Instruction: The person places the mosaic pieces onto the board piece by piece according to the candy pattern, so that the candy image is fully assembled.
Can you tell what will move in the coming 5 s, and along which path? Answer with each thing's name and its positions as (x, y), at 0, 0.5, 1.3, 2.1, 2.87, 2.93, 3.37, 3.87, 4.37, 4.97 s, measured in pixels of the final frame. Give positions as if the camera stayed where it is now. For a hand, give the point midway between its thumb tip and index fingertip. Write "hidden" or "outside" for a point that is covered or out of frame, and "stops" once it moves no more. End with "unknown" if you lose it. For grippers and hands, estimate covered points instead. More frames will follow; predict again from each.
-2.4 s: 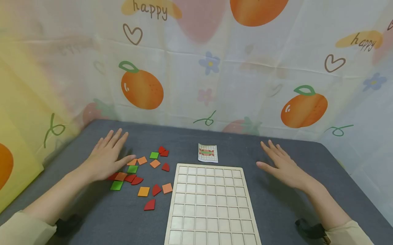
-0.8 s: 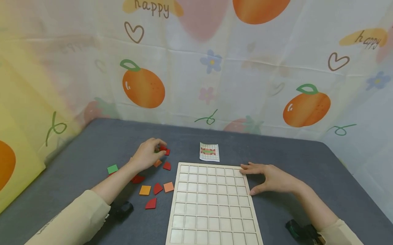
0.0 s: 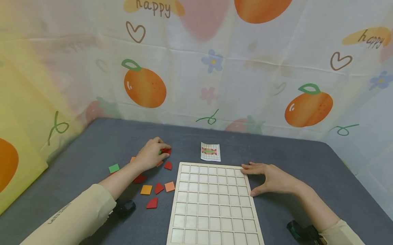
red quarter-circle tile: (168, 152) (168, 152) (176, 150) (187, 170) (185, 184) (184, 184) stops
left hand: (167, 152) (167, 153) (176, 150) (183, 167) (182, 181) stops

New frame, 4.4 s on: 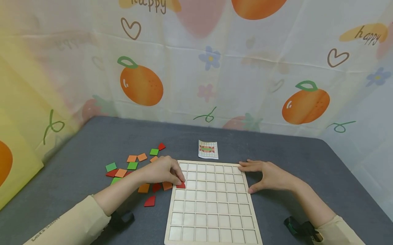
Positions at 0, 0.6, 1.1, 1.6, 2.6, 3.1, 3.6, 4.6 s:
orange square tile: (167, 185) (167, 185) (167, 185) (168, 185) (168, 183) (167, 182) (166, 180) (179, 189)
left hand: (179, 183) (178, 182) (173, 174) (165, 183) (164, 183) (164, 182) (165, 179) (176, 185)

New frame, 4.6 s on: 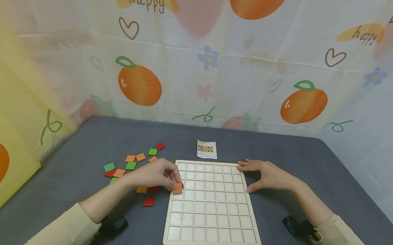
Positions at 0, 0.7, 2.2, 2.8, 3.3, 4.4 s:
left hand: (174, 185) (175, 191) (174, 182) (154, 157) (158, 143) (161, 147)

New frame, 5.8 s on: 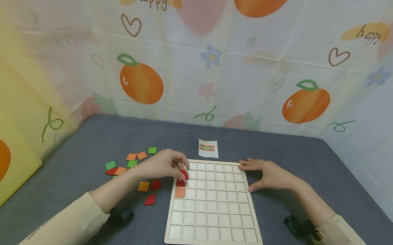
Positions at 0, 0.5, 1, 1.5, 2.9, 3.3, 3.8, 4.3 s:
red quarter-circle tile: (184, 175) (184, 191) (181, 202) (180, 203) stops
left hand: (182, 175) (183, 190) (180, 199) (179, 200) (176, 201) (176, 199) (168, 183) (152, 160)

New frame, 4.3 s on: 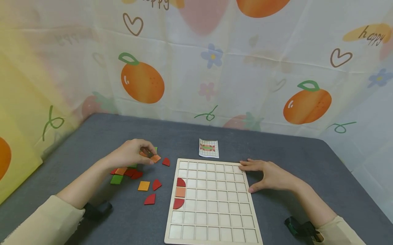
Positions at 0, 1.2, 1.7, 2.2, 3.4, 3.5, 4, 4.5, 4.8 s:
red quarter-circle tile: (113, 171) (113, 171) (115, 169) (112, 167) (165, 178) (168, 180) (184, 196) (189, 202) (189, 202)
left hand: (153, 159) (113, 166) (113, 170) (112, 165) (164, 177) (166, 179) (181, 196) (185, 203) (186, 203)

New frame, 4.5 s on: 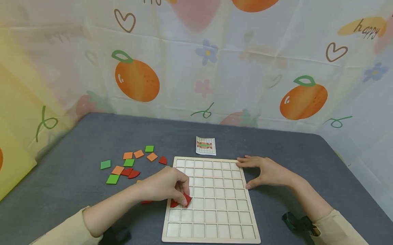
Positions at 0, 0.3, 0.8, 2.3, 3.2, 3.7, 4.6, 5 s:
left hand: (183, 202) (183, 202) (184, 203) (174, 173) (142, 146) (159, 155) (162, 161) (160, 161)

